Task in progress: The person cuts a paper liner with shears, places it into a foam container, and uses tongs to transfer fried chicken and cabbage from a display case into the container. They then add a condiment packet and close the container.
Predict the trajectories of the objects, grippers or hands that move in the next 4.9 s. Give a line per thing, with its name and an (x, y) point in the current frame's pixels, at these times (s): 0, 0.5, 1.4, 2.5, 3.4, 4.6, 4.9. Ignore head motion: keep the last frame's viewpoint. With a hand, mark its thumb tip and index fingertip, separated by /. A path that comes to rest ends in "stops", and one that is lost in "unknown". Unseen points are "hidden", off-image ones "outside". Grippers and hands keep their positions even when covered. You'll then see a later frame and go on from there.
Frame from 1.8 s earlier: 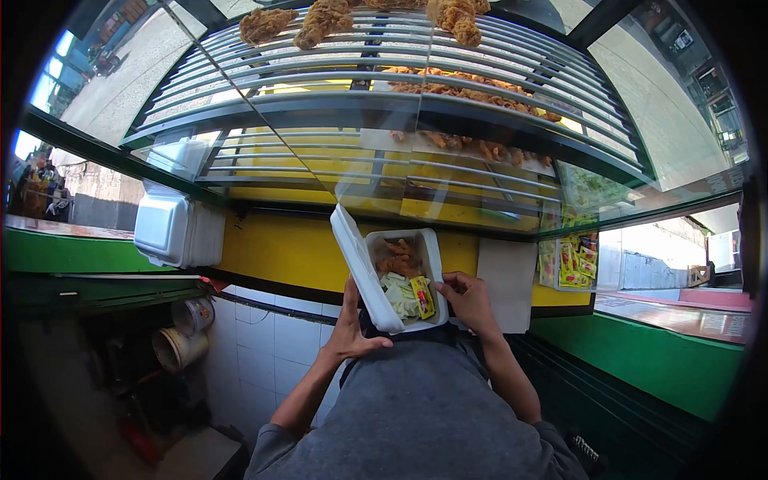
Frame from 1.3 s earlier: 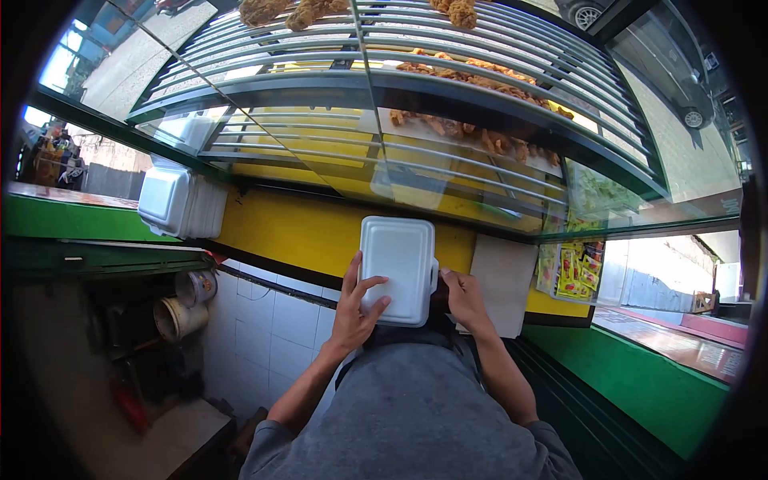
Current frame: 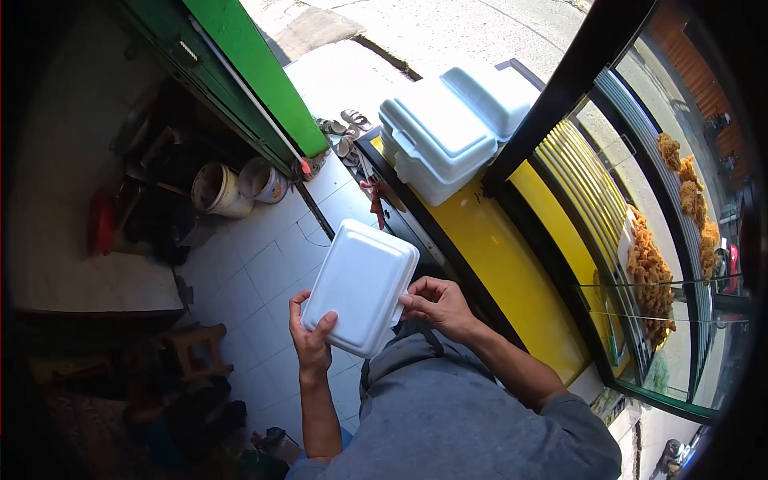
white foam container filled with food: (360, 288) (329, 133) (479, 19) (529, 93) (510, 55) stops
white foam clamshell container: (456, 115) (456, 115) (456, 115) (456, 115) (456, 115) (521, 47) (415, 113)
left hand: (332, 313)/(311, 292) (280, 161)/(284, 153) outside/(466, 5) (513, 72)/(510, 66) (403, 94)/(426, 79) (407, 112)/(425, 78) (355, 122)/(377, 99)
right hand: (406, 297)/(406, 296) (367, 181)/(376, 172) (404, 91)/(446, 57) (410, 122)/(445, 90) (407, 102)/(430, 77) (489, 31)/(528, 18) (455, 144)/(483, 156)

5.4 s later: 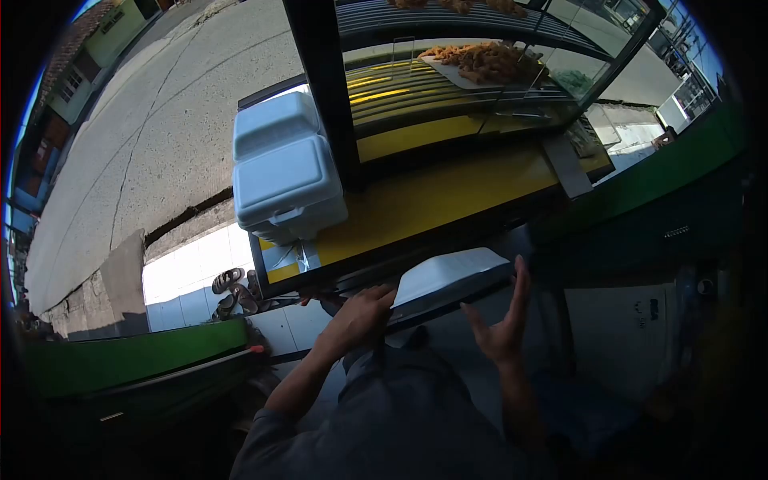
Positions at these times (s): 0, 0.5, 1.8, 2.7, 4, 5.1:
white foam clamshell container: (450, 282) (482, 284) (495, 176) (496, 174) (501, 168) (541, 114)
brown paper liner: (566, 166) (566, 166) (566, 166) (566, 166) (566, 150) (539, 167)
sliding glass door panel: (558, 66) (558, 66) (567, 41) (506, 50) (396, 75) (396, 75)
left hand: (389, 312)/(401, 294) (442, 281)/(441, 262) (442, 196)/(424, 184) (438, 197)/(435, 188) (437, 197)/(425, 185) (485, 150)/(479, 138)
right hand: (467, 306)/(521, 264) (530, 265)/(531, 254) (602, 71)/(603, 71) (526, 90)/(529, 62) (565, 150)/(564, 148) (561, 153)/(562, 141)

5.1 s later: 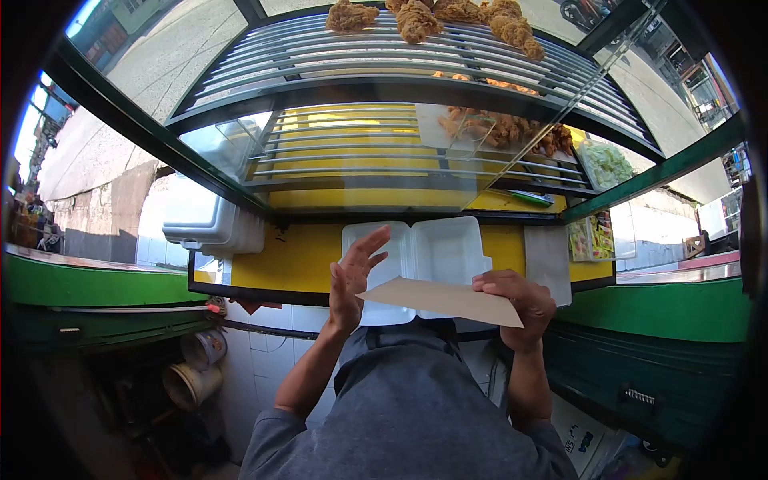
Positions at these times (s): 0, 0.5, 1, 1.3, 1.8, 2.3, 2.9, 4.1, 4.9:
white foam clamshell container: (412, 258) (412, 258) (412, 258) (412, 258) (412, 258) (412, 258) (412, 258) (412, 258) (394, 267)
brown paper liner: (442, 300) (447, 268) (453, 264) (456, 266) (453, 261) (452, 267) (451, 274) (451, 270) (429, 268)
left hand: (345, 267)/(380, 233) (423, 259)/(419, 222) (458, 284)/(446, 236) (464, 289)/(446, 245) (471, 292)/(460, 250) (437, 281)/(439, 248) (434, 283)/(440, 247) (434, 276)/(439, 245) (344, 343)/(329, 340)
right hand: (481, 296)/(484, 285) (473, 250)/(486, 252) (469, 252)/(481, 257) (467, 252)/(481, 256) (469, 252)/(472, 236) (468, 271)/(458, 248) (468, 292)/(454, 254) (466, 285)/(451, 252) (452, 275)/(456, 262)

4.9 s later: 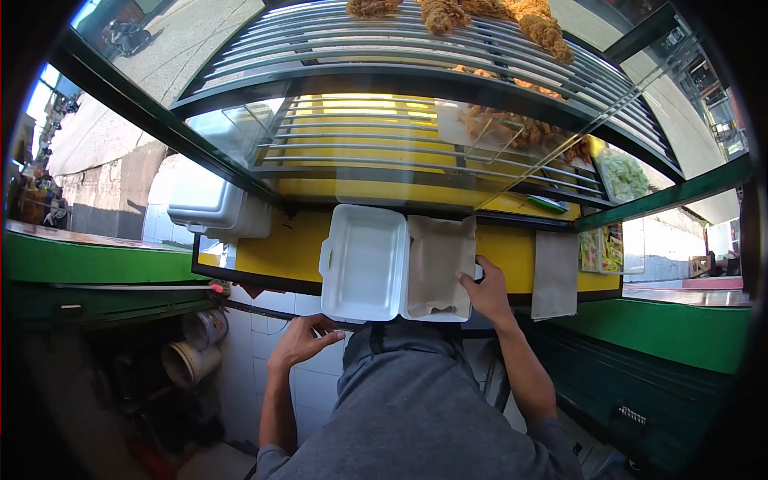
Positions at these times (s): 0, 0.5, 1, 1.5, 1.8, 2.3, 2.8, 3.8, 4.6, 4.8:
white foam clamshell container: (402, 265) (354, 263) (354, 262) (354, 269) (383, 272) (405, 272) (390, 266) (409, 264) (417, 267) (418, 267)
brown paper liner: (437, 266) (397, 265) (387, 277) (395, 270) (419, 267) (440, 264) (425, 261) (445, 264) (451, 265) (452, 264)
metal tongs with green grips: (540, 203) (540, 203) (540, 203) (540, 203) (540, 203) (537, 213) (614, 204) (600, 171) (581, 148) (598, 169)
left hand: (345, 337)/(330, 331) (370, 319)/(374, 304) (370, 316)/(375, 310) (370, 316)/(371, 305) (401, 312)/(400, 305) (421, 305)/(415, 297) (403, 300)/(406, 296) (419, 300)/(420, 295) (426, 301)/(427, 297) (428, 301)/(429, 298)
right hand: (460, 276)/(465, 262) (412, 284)/(434, 243) (389, 283)/(383, 250) (476, 241)/(483, 211) (522, 203)/(540, 172) (543, 229)/(548, 208) (619, 255)/(627, 237) (595, 162)/(594, 178) (584, 170)/(594, 169) (596, 164)/(594, 181)

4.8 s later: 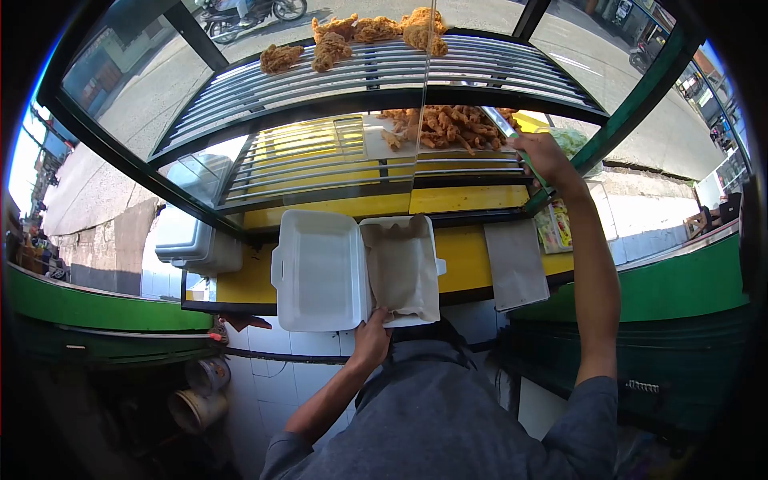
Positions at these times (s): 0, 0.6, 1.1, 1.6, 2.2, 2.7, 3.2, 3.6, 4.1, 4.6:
white foam clamshell container: (359, 271) (360, 271) (346, 278) (361, 277) (358, 275) (361, 275) (368, 274) (369, 277) (372, 275) (377, 292)
brown paper liner: (400, 268) (400, 275) (388, 285) (403, 287) (400, 284) (402, 283) (408, 286) (411, 289) (414, 285) (417, 291)
metal tongs with green grips: (514, 142) (455, 253) (530, 200) (488, 154) (509, 142) (515, 137) (490, 254) (474, 273) (484, 281) (320, 250)
small fried chicken piece: hidden (401, 233) (388, 256) (405, 258) (402, 256) (403, 255) (407, 256) (402, 265) (406, 260) (412, 269)
small fried chicken piece: hidden hidden hidden hidden hidden hidden (417, 238) (411, 261) (420, 254) (432, 254)
left hand: (381, 305)/(385, 303) (380, 310)/(387, 311) (372, 319)/(379, 321) (382, 319)/(387, 324) (380, 316)/(387, 320) (379, 316)/(389, 318) (384, 318)/(389, 321) (389, 318)/(393, 324) (394, 320)/(399, 324) (403, 319)/(401, 312)
right hand: (511, 138)/(517, 156) (494, 291)/(492, 263) (561, 250)/(566, 214) (514, 189)/(522, 173) (531, 173)/(537, 146) (531, 163)/(535, 138) (541, 287)/(536, 255) (519, 298)/(511, 268) (531, 308)/(525, 274) (403, 243)/(373, 193)

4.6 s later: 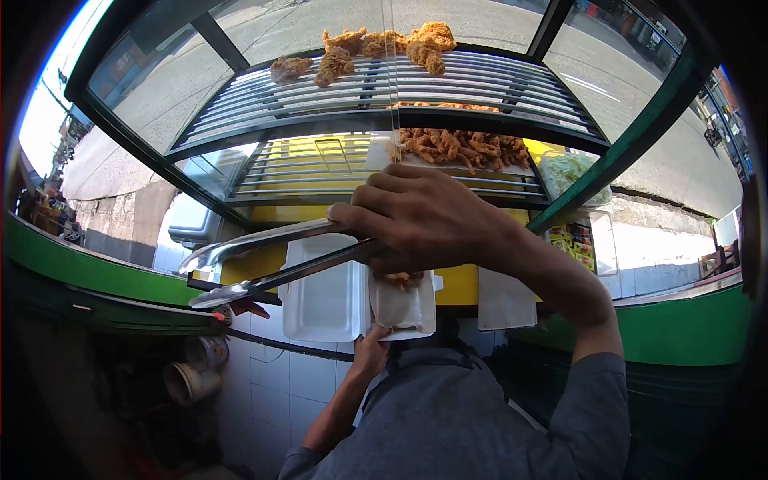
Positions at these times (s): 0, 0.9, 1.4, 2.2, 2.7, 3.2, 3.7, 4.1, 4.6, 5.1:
white foam clamshell container: (362, 295) (394, 291) (417, 290) (481, 282) (484, 280) (489, 276) (483, 276) (490, 276) stops
brown paper liner: (401, 300) (435, 298) (459, 302) (512, 296) (518, 292) (523, 288) (520, 285) (527, 283) stops
metal tongs with green grips: (288, 254) (374, 205) (529, 217) (624, 198) (623, 202) (619, 267) (635, 217) (632, 228) (635, 219) (625, 197)
sliding glass door panel: (276, 122) (494, 108) (475, 120) stops
small fried chicken piece: (398, 278) (428, 277) (459, 277) (510, 277) (512, 273) (516, 269) (510, 263) (516, 262) stops
small fried chicken piece: (421, 266) (442, 269) (473, 270) (523, 271) (524, 265) (528, 260) (522, 255) (528, 254) stops
pale green cabbage piece: hidden hidden hidden hidden hidden (568, 232) (500, 292) (507, 291) stops
pale green cabbage piece: hidden hidden hidden hidden hidden hidden hidden (596, 198) (512, 310) (508, 314)
left hand: (383, 325)/(383, 318) (417, 341)/(417, 333) (438, 333)/(443, 323) (501, 329)/(495, 333) (508, 326)/(498, 326) (513, 318)/(508, 324) (506, 319)/(500, 327) (516, 317)/(510, 324) (518, 316)/(513, 324) (520, 325)/(510, 316)
right hand: (364, 257)/(336, 211) (446, 208)/(449, 176) (550, 240)/(582, 205) (639, 222)/(639, 209) (644, 232)/(645, 212) (647, 302)/(647, 274) (658, 248)/(658, 226) (657, 257)/(655, 239) (660, 255)/(662, 230) (646, 222)/(643, 203)

